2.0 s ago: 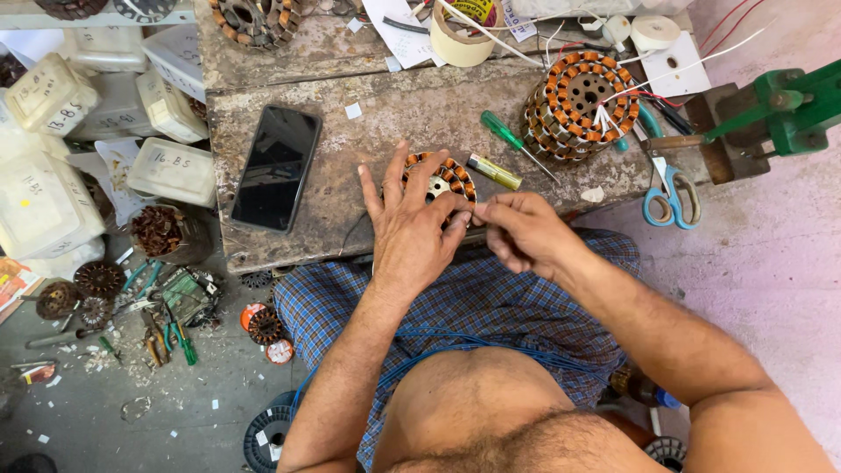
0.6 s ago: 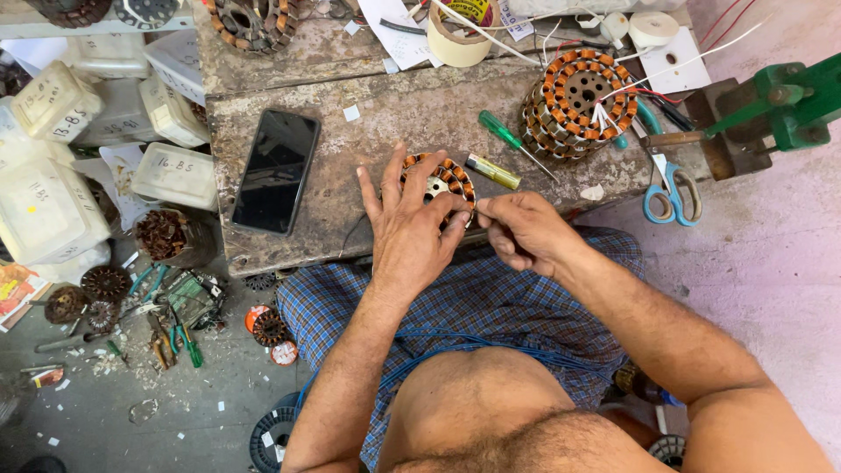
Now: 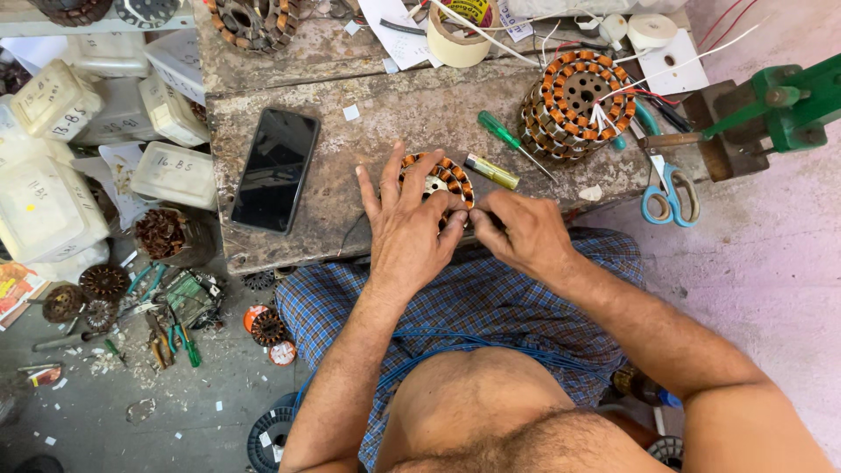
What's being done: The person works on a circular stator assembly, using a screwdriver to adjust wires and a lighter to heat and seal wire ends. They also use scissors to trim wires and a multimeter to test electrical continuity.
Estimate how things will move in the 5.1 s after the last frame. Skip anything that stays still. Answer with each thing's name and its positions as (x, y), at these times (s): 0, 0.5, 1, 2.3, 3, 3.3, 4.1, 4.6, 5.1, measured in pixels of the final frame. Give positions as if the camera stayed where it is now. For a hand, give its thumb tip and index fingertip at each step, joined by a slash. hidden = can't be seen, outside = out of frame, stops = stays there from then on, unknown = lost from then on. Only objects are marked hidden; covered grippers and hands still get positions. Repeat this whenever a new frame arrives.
blue-handled scissors: (666, 181) (666, 181) (666, 181) (666, 181) (666, 181) (666, 181) (660, 187) (663, 198) (609, 276)
right hand: (474, 215)/(483, 212) (479, 219)/(485, 202) (472, 222)/(485, 213) (471, 224)/(476, 209) (471, 216)/(487, 210) (468, 214)/(488, 214) (663, 203)/(673, 187) (652, 226)/(676, 175) (601, 323)/(605, 262)

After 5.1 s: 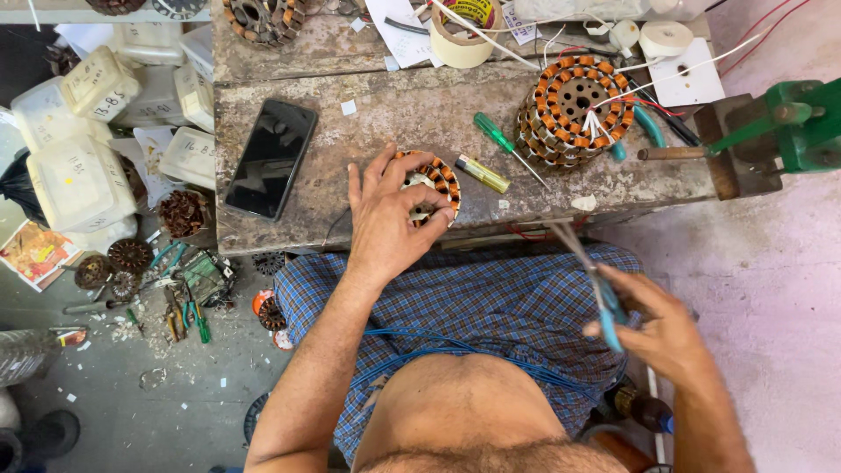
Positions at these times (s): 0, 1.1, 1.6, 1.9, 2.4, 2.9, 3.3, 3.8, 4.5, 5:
blue-handled scissors: (597, 285) (547, 271) (697, 240) (680, 196) (668, 175) (691, 188) stops
left hand: (449, 216)/(441, 212) (452, 216)/(443, 212) (349, 191)/(357, 171) (352, 233)/(343, 198) (394, 259)/(359, 193) (359, 268)/(339, 246) (431, 326)/(426, 312) (433, 347)/(429, 331) (447, 349)/(444, 335) (473, 346)/(457, 312)
right hand: (586, 335)/(597, 270) (547, 313)/(547, 258) (682, 283)/(705, 236) (675, 232)/(682, 194) (673, 191)/(661, 164) (561, 310)/(562, 296) (530, 259)/(538, 240) (521, 170)/(535, 150) (567, 180)/(594, 173) (512, 313)/(528, 295)

